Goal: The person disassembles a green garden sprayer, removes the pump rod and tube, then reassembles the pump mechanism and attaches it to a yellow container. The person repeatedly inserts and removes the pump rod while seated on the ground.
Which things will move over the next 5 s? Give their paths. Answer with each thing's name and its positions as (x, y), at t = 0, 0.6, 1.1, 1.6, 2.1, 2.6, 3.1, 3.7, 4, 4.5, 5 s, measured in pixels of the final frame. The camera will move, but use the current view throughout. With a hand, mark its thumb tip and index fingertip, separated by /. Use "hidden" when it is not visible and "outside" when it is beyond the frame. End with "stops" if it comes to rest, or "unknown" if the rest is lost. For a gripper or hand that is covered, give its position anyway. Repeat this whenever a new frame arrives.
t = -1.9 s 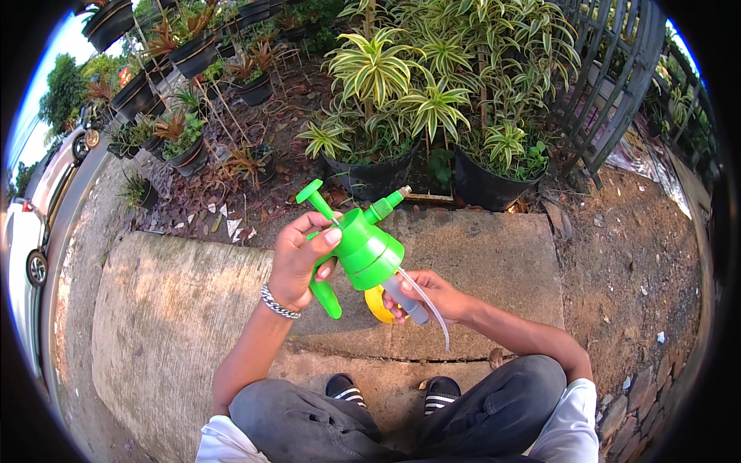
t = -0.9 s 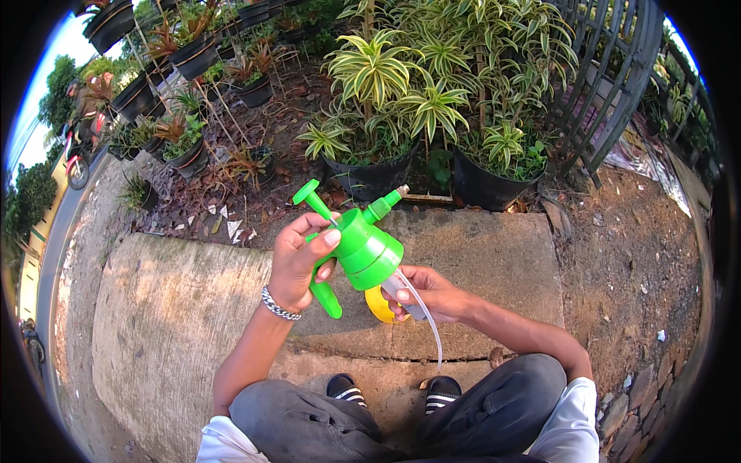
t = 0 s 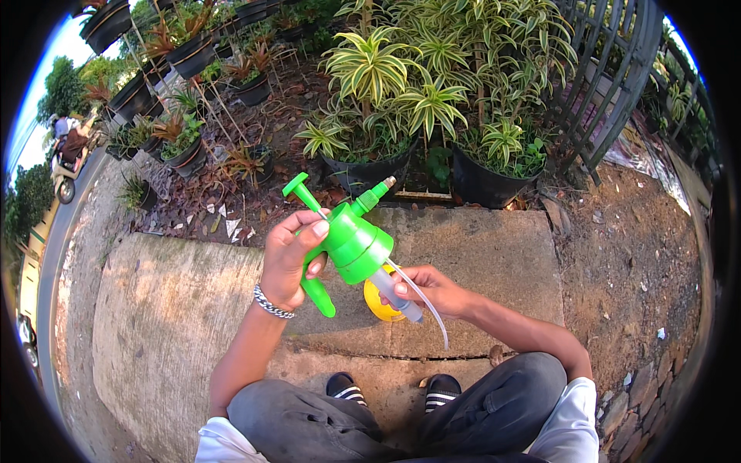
green sprayer pump head: (353, 242) (323, 241) (329, 223) (319, 214) (315, 207) (331, 208) (340, 223) (350, 224) (349, 235) (401, 263) (408, 285)
translucent pump cylinder: (396, 295) (364, 292) (373, 265) (366, 247) (369, 237) (384, 246) (382, 268) (385, 266) (380, 292) (408, 327) (405, 352)
left hand: (321, 223)/(324, 219) (297, 218)/(294, 214) (301, 203)/(306, 207) (289, 193)/(294, 205) (283, 186)/(288, 203) (294, 187)/(301, 195) (297, 199)/(316, 193) (321, 200)/(327, 202) (331, 206)/(327, 206) (398, 230)/(394, 237) (413, 256)/(406, 269)
right hand: (394, 292)/(381, 290) (360, 284)/(347, 284) (375, 262)/(365, 278) (382, 243)/(372, 262) (388, 244)/(384, 254) (394, 235)/(389, 256) (383, 260)/(394, 293) (381, 251)/(394, 288) (383, 273)/(383, 301) (357, 193)/(380, 196) (376, 195)/(406, 208)

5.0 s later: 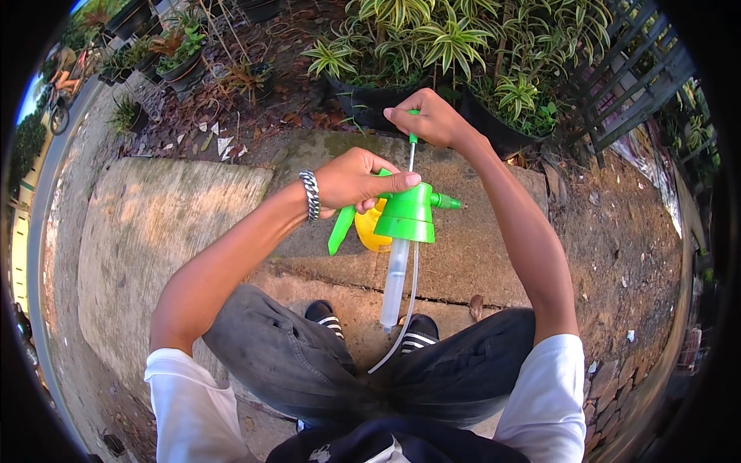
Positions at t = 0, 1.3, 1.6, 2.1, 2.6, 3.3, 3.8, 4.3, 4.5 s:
green sprayer pump head: (406, 212) (393, 216) (405, 205) (392, 204) (395, 206) (382, 209) (397, 212) (384, 205) (392, 203)
translucent pump cylinder: (395, 284) (375, 274) (394, 276) (379, 265) (382, 278) (365, 267) (384, 276) (371, 257) (382, 264)
left hand: (418, 179)/(406, 195) (416, 187)/(392, 185) (411, 170)/(401, 179) (406, 175)/(389, 177) (405, 168)/(397, 182) (398, 180)/(381, 179) (403, 190)/(394, 172) (396, 182)/(382, 148) (403, 178)/(389, 159)
right hand: (385, 115)/(414, 134) (407, 132)/(414, 134) (386, 107)/(406, 136) (388, 145)/(398, 145) (376, 113)/(399, 141) (379, 140)/(396, 152) (377, 121)/(396, 139) (360, 136)/(375, 152) (366, 140)/(382, 156)

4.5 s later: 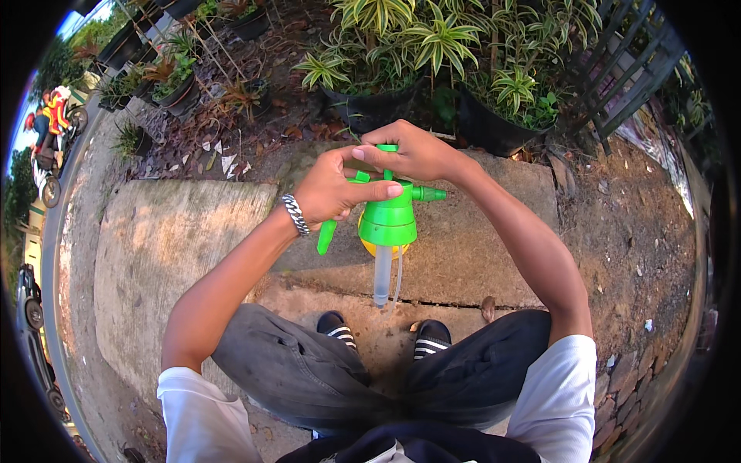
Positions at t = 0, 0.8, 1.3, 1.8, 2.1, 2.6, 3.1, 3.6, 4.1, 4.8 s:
green sprayer pump head: (388, 214) (404, 258) (400, 210) (402, 219) (350, 149) (338, 139) (353, 148) (459, 122) (482, 97) (494, 110)
translucent pump cylinder: (382, 275) (382, 315) (396, 281) (395, 284) (387, 197) (387, 185) (398, 196) (471, 153) (502, 149) (514, 152)
left hand: (396, 188)/(383, 169) (425, 233)/(406, 217) (408, 180)/(391, 184) (412, 191)/(395, 194) (336, 122)/(334, 133) (308, 114)/(316, 123) (327, 122)/(331, 128) (457, 94)/(442, 102) (466, 63)/(468, 77) (486, 79)/(478, 90)
right hand: (356, 153)/(375, 167) (410, 104)/(436, 128) (366, 152)/(386, 170) (375, 132)/(389, 134) (401, 151)/(412, 145) (397, 169)/(377, 212) (392, 196)/(400, 213) (464, 157)/(475, 165) (516, 142)/(493, 166) (520, 158)/(515, 166)

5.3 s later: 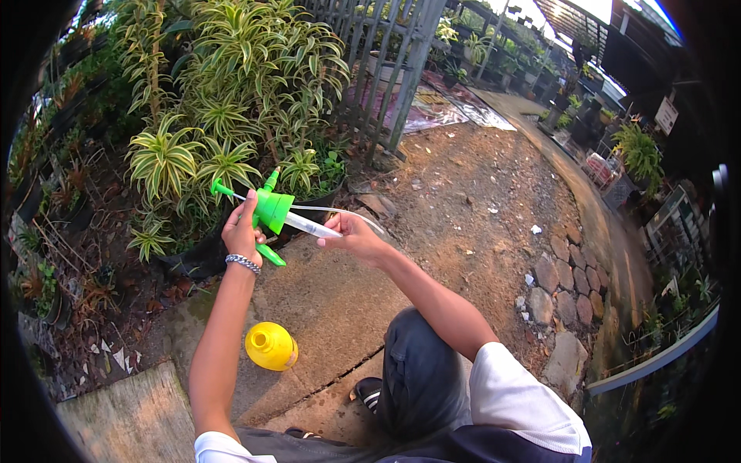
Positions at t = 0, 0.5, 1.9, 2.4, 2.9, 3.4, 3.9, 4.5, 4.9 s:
green sprayer pump head: (271, 210) (272, 209) (282, 210) (285, 211) (284, 211) (286, 211) (285, 210) (270, 205) (269, 203)
translucent pump cylinder: (313, 228) (312, 229) (324, 233) (327, 235) (326, 233) (324, 230) (327, 234) (315, 228) (314, 230)
left hand: (250, 192)/(253, 202) (252, 193)/(255, 203) (261, 192)/(264, 202) (265, 192)/(268, 203) (264, 193)/(266, 202) (267, 191)/(269, 202) (265, 191)/(267, 201) (245, 189)/(250, 199) (241, 186)/(251, 190)
right hand: (323, 223)/(319, 234) (323, 227)/(320, 232) (327, 236)/(321, 240) (331, 231)/(325, 243) (332, 229)/(324, 240) (331, 237)/(331, 234) (334, 234)/(327, 239) (326, 246)/(324, 235) (322, 238)/(318, 233)

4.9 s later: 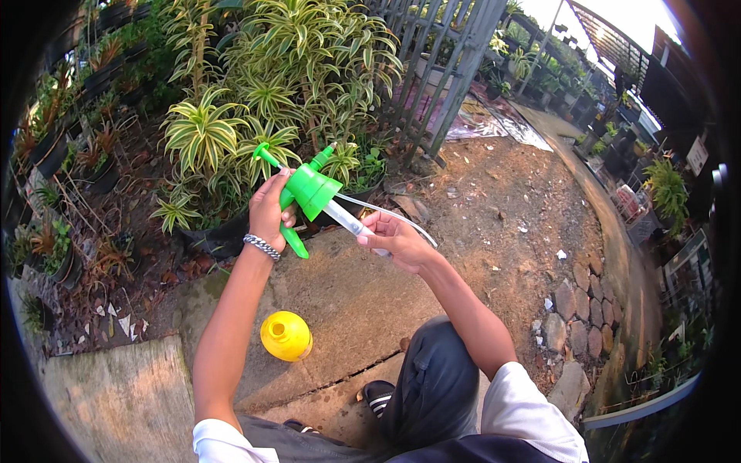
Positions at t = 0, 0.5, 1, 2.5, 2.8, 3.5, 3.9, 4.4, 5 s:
green sprayer pump head: (310, 191) (306, 191) (299, 191) (271, 193) (271, 192) (267, 191) (271, 193) (279, 198) (288, 205)
translucent pump cylinder: (353, 226) (353, 229) (346, 226) (367, 277) (369, 275) (371, 276) (370, 279) (364, 284) (365, 290)
left hand: (284, 170)/(293, 176) (279, 173)/(289, 177) (272, 170)/(282, 175) (234, 168)/(250, 174) (232, 167)/(250, 171) (226, 164)/(246, 170) (230, 166)/(250, 170) (240, 169)/(259, 174) (249, 168)/(269, 174)
right hand: (361, 235)/(356, 229) (364, 223)/(354, 234) (349, 248)/(351, 237) (350, 258)/(326, 241) (353, 258)/(327, 245) (358, 259)/(330, 248) (354, 261)/(324, 252) (337, 261)/(324, 261) (328, 264)/(331, 262)

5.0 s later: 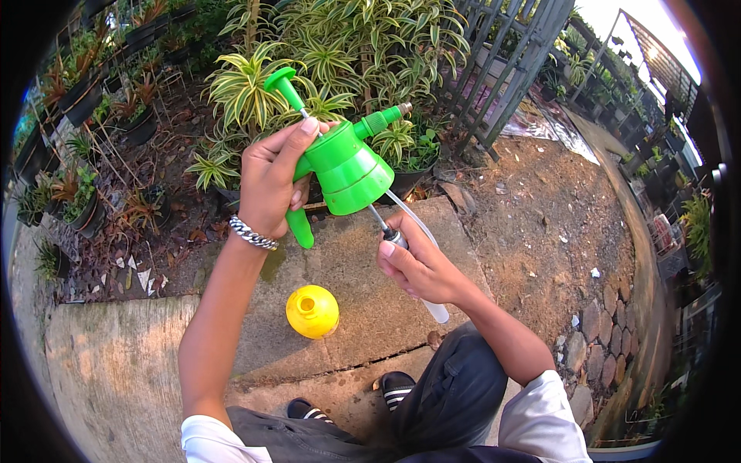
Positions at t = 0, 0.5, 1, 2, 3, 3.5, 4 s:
green sprayer pump head: (347, 169) (346, 170) (353, 176) (391, 219) (323, 160) (333, 163) (355, 177)
translucent pump cylinder: (417, 277) (414, 279) (417, 280) (435, 307) (390, 205) (384, 219) (396, 223)
left hand: (309, 122)/(329, 132) (309, 128)/(330, 139) (318, 132)/(337, 144) (363, 177)/(376, 184) (287, 131)/(298, 147) (297, 127)/(313, 143) (320, 141)/(339, 154)
right hand: (382, 242)/(383, 240) (379, 244)/(383, 247) (375, 252)/(387, 252) (384, 253)/(382, 237) (396, 231)/(408, 219) (393, 237)/(391, 250) (401, 230)/(392, 252)

